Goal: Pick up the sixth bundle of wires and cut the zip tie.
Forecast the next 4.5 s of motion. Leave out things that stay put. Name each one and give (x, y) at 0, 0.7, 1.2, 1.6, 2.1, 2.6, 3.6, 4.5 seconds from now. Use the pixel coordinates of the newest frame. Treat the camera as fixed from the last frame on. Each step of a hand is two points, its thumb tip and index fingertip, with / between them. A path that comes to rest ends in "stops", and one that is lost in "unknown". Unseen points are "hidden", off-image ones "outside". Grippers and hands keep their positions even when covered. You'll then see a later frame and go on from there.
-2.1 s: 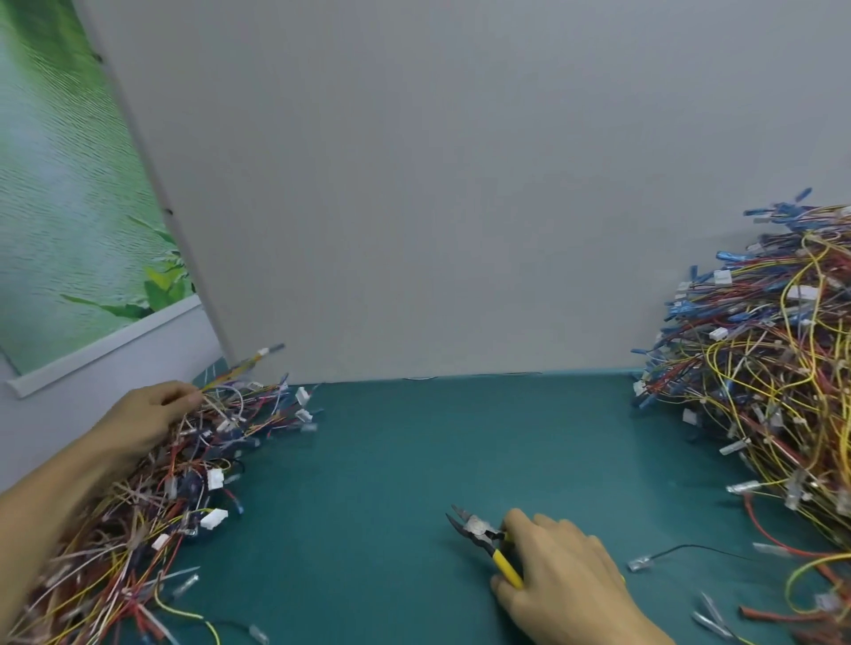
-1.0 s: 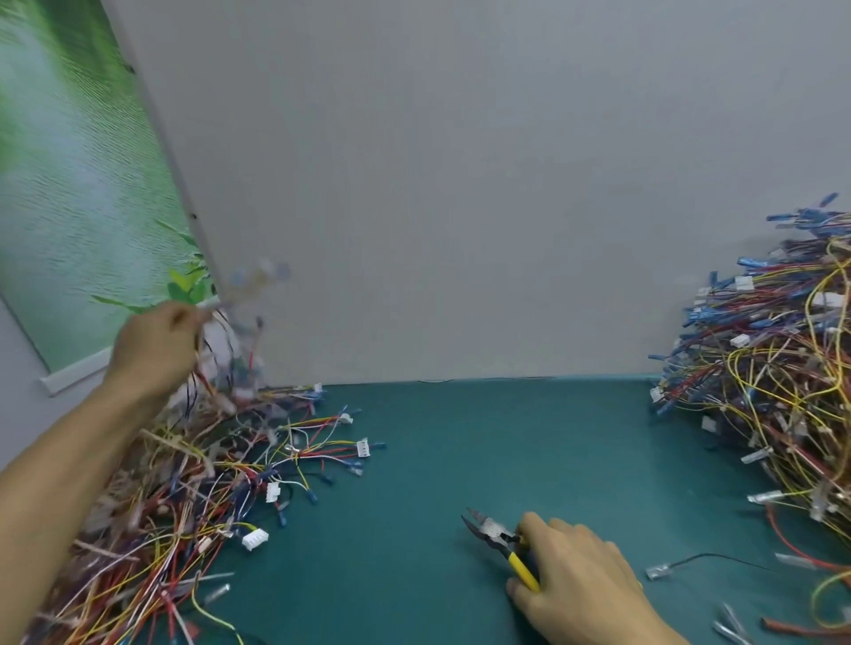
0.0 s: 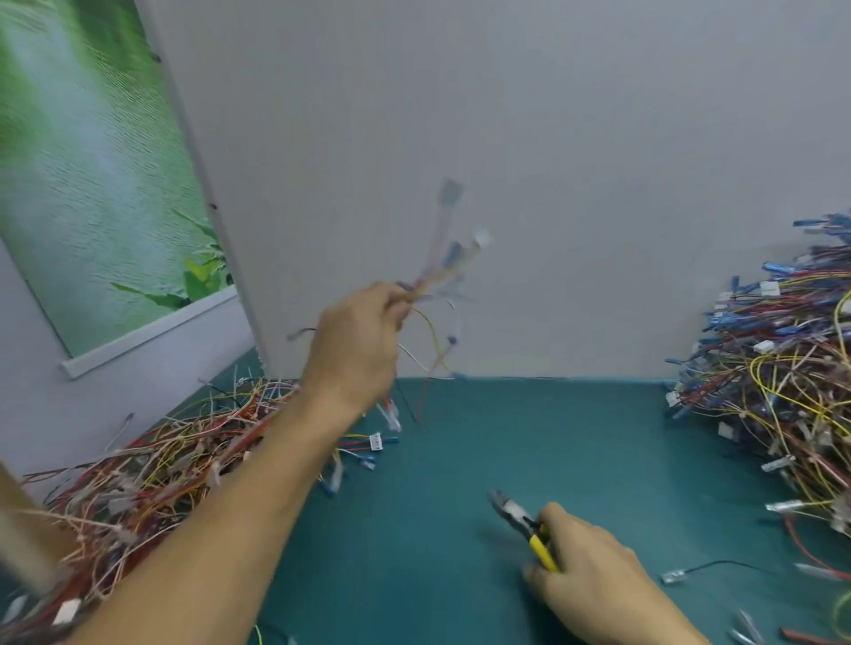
yellow-handled cutting pliers: (532, 533) (602, 500) (659, 488) (685, 487) (720, 479) (719, 480) (713, 472) (688, 469)
zip-tied multicolour wire bundle: (379, 386) (427, 511) (499, 478) (533, 467) (537, 479) (536, 469) (543, 533) (538, 554)
smaller heap of tangled wire bundles: (166, 485) (166, 485) (166, 485) (166, 485) (189, 481) (169, 473) (227, 470) (227, 470)
left hand: (398, 296)/(406, 299) (565, 488)/(563, 481) (456, 525)/(438, 463) (354, 553)/(374, 522) (364, 473)/(375, 473) (335, 436)/(336, 432) (389, 460)/(404, 464) (505, 448)/(504, 440)
right hand: (523, 546)/(542, 542) (555, 466)/(550, 471) (623, 439)/(624, 446) (651, 430)/(656, 434) (686, 424)/(700, 426) (688, 422)/(699, 432) (661, 423)/(660, 423) (630, 441)/(648, 460)

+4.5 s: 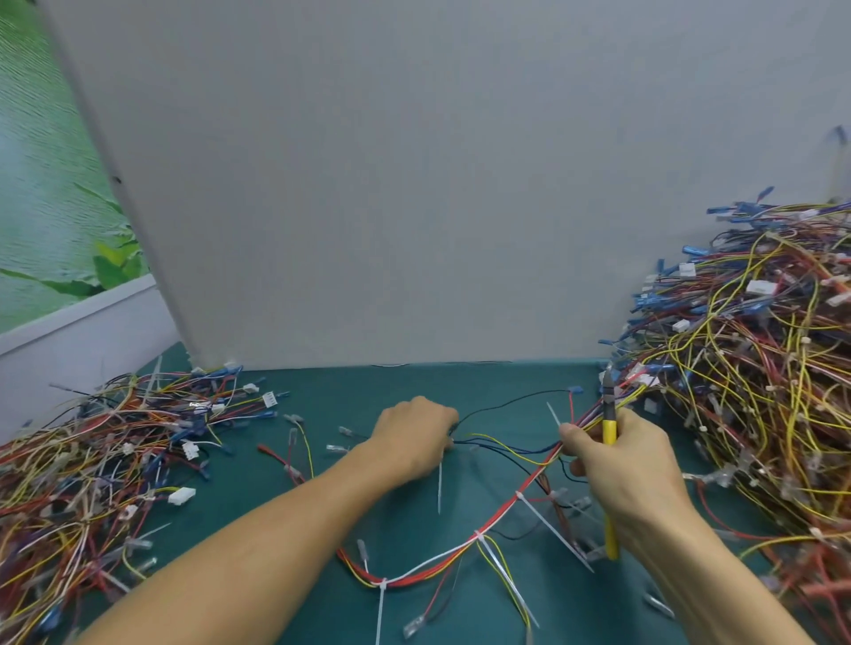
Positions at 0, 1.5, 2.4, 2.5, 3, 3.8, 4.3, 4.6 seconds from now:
yellow-handled cutting pliers: (610, 446) (628, 511) (569, 452) (574, 449) (557, 470) (566, 486) (557, 502) (551, 506)
zip-tied multicolour wire bundle: (472, 539) (448, 522) (439, 475) (437, 475) (437, 493) (441, 517) stops
left hand: (444, 434)/(443, 426) (460, 496)/(463, 499) (441, 470)/(455, 472) (437, 468)/(452, 471) (437, 486)/(449, 494) (450, 505)/(488, 491) (439, 512)/(488, 499) (441, 505)/(473, 501)
right hand: (558, 421)/(575, 439) (630, 570)/(633, 530) (538, 453)/(534, 451) (538, 452)/(536, 448) (535, 473)/(544, 475) (558, 510)/(558, 497) (551, 516)/(548, 506) (547, 515)/(544, 505)

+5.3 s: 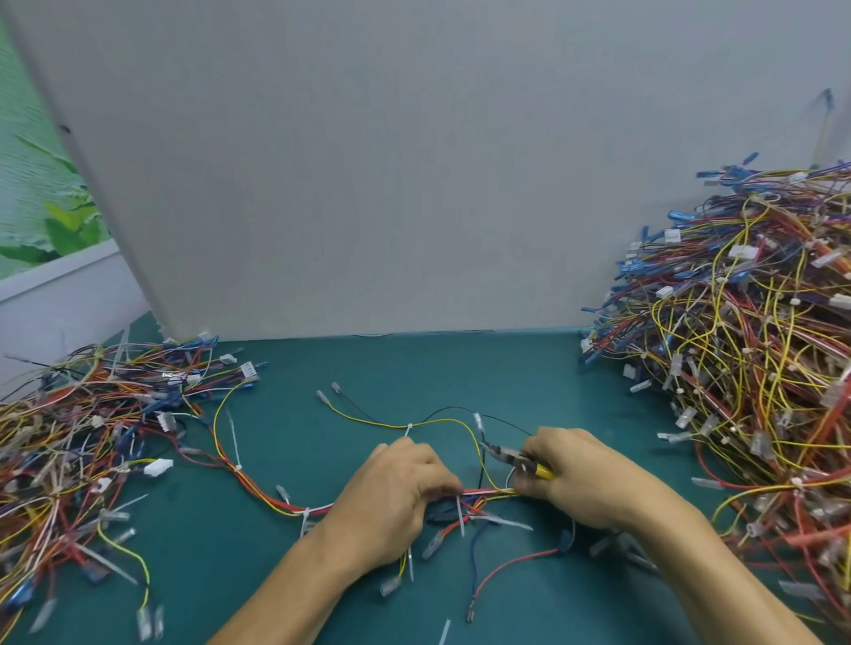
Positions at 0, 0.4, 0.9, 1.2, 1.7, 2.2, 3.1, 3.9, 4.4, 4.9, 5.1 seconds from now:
yellow-handled cutting pliers: (539, 469) (610, 414) (587, 432) (525, 512) (556, 463) (525, 497) (601, 452) (580, 469) (595, 488) (594, 505) (595, 506)
zip-tied multicolour wire bundle: (425, 495) (422, 489) (420, 499) (422, 499) (419, 499) (419, 503) (424, 506) (417, 517) (424, 516) stops
left hand: (441, 472)/(470, 480) (420, 459)/(446, 451) (458, 494)/(486, 492) (449, 476)/(454, 478) (449, 493)/(461, 503) (478, 495)/(485, 481) (528, 475)/(522, 448) (530, 486)/(522, 489) (516, 468)/(518, 481) stops
right hand: (506, 475)/(533, 478) (573, 430)/(583, 429) (542, 456)/(549, 451) (509, 544)/(520, 528) (522, 479)/(535, 489) (490, 520)/(512, 520) (571, 477)/(588, 477) (565, 500)/(539, 441) (575, 491)/(594, 486) (596, 496)/(580, 482) (598, 498)/(581, 484)

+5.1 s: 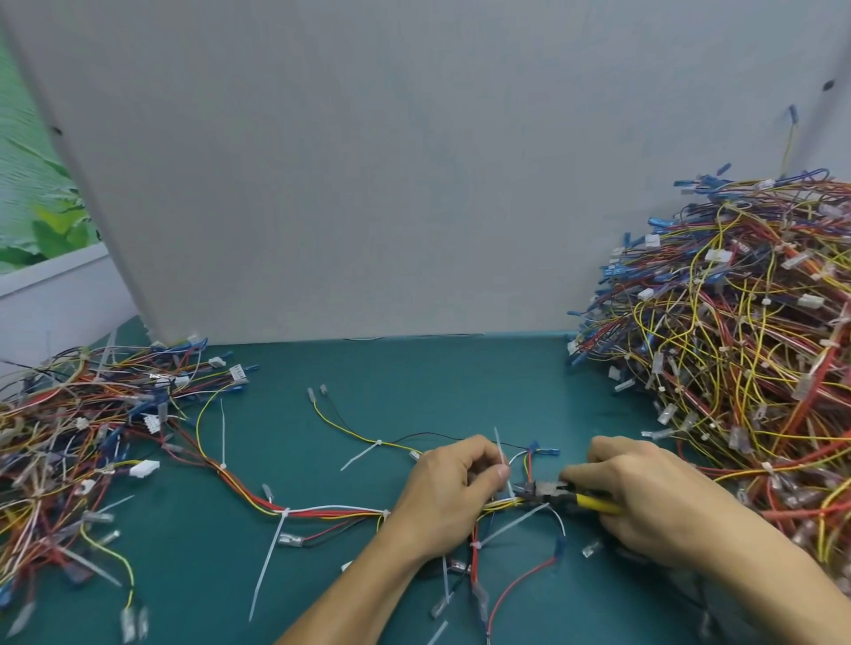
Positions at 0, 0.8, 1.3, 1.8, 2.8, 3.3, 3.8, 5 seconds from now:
yellow-handled cutting pliers: (580, 500) (572, 504) (574, 481) (576, 438) (537, 582) (527, 579) (528, 579) (525, 485)
white zip tie tail: (503, 460) (505, 462) (471, 426) hidden hidden hidden hidden hidden
white zip tie tail: (515, 523) (515, 523) (515, 523) (515, 523) (477, 484) (477, 482) (478, 487) (404, 412)
left hand: (504, 466)/(506, 477) (508, 467)/(509, 478) (474, 444)/(479, 432) (457, 441)/(457, 439) (488, 502)/(483, 505) (486, 503)/(480, 507) (489, 509)/(478, 512) (404, 448)/(416, 435)
right hand: (582, 492)/(566, 479) (583, 497)/(585, 491) (572, 484)/(591, 491) (556, 469)/(555, 456) (523, 589)/(548, 563) (517, 590)/(536, 563) (523, 579)/(525, 542) (540, 512)/(567, 506)

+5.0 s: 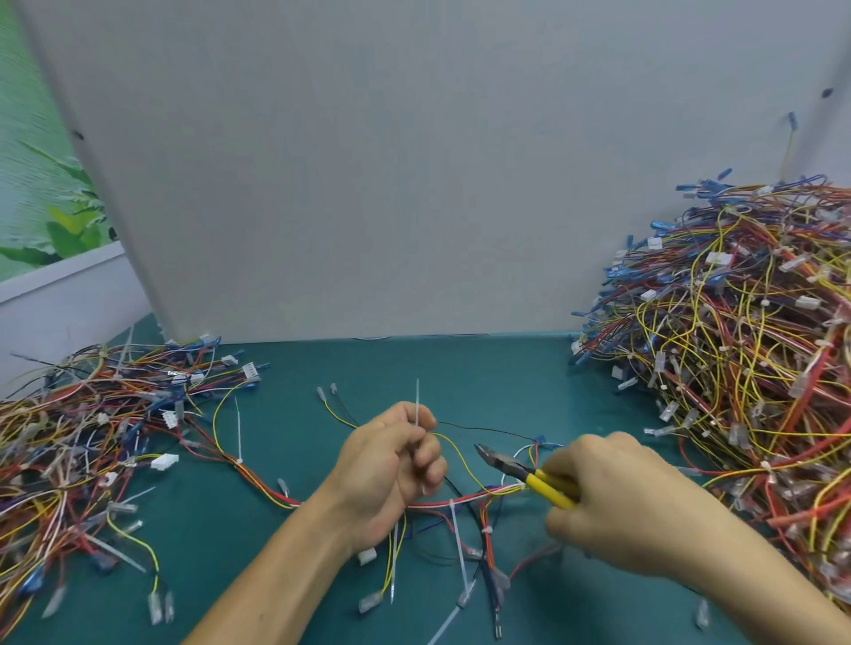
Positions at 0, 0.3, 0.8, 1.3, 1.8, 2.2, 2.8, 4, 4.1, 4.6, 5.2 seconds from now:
yellow-handled cutting pliers: (535, 479) (523, 457) (521, 456) (526, 470) (521, 510) (510, 512) (511, 509) (509, 510) (508, 512) (541, 513) (504, 521)
zip-tied multicolour wire bundle: (423, 507) (417, 505) (424, 513) (417, 508) (418, 520) (416, 522) (416, 521) (414, 522) (416, 523) (427, 525) (424, 527)
white zip tie tail: (459, 545) (459, 545) (459, 545) (443, 475) (444, 473) (439, 466) (440, 468) (443, 468) (438, 462) (358, 417) hidden
white zip tie tail: hidden hidden hidden hidden (382, 571) (382, 571) (382, 571) (382, 571) (382, 571) (382, 571) (421, 498)
left hand: (417, 444)/(429, 432) (417, 507)/(440, 500) (460, 519)/(476, 503) (450, 482)/(448, 490) (447, 479)/(436, 496) (447, 479)/(431, 496) (446, 478)/(431, 494) (451, 465)/(440, 492) (443, 458)/(437, 485) (377, 458)/(375, 441) (426, 516)/(424, 506)
right hand: (550, 505)/(575, 499) (530, 473)/(542, 467) (526, 477)/(540, 474) (541, 494)/(557, 483) (546, 510)/(540, 499) (532, 506)/(523, 499) (536, 500)/(512, 486) (543, 498)/(533, 499) (544, 498)/(534, 502) (577, 508)/(576, 515) (534, 507)/(516, 500)

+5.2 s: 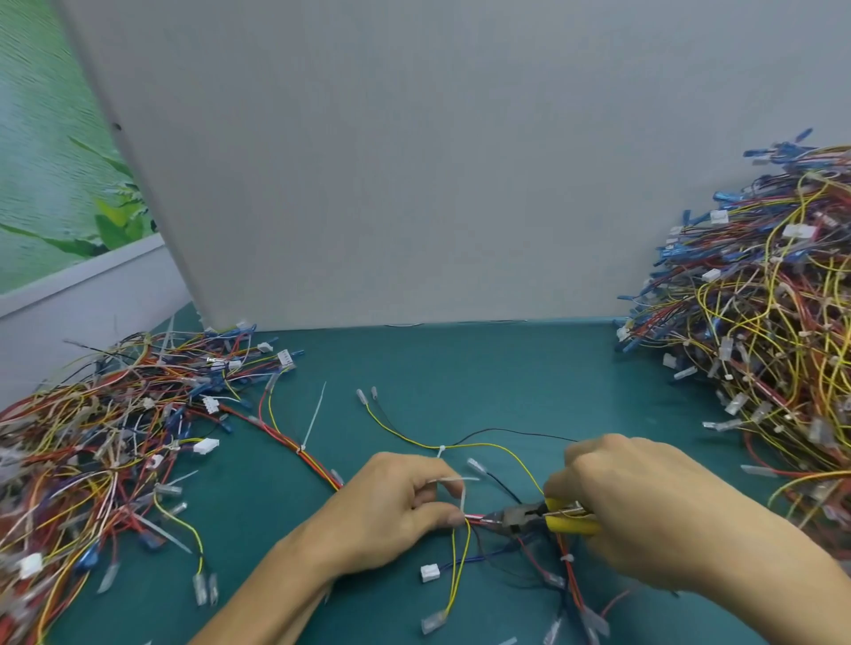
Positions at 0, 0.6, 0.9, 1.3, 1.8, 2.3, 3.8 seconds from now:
yellow-handled cutting pliers: (552, 517) (536, 502) (525, 510) (525, 510) (521, 512) (512, 512) (575, 537)
zip-tied multicolour wire bundle: (465, 520) (460, 512) (459, 512) (457, 512) (456, 512) (456, 512) (521, 546)
white zip tie tail: (461, 489) (460, 473) (459, 472) (457, 471) (456, 471) (432, 446) hidden
left hand: (467, 509)/(465, 498) (460, 477)/(458, 492) (459, 476)/(458, 494) (460, 478)/(457, 493) (460, 478)/(456, 495) (438, 455)/(434, 474) (434, 506)/(431, 505)
right hand: (585, 505)/(564, 496) (554, 494)/(546, 483) (545, 498)/(538, 490) (550, 501)/(542, 496) (543, 501)/(543, 506) (527, 508)/(533, 506) (604, 556)/(577, 542)

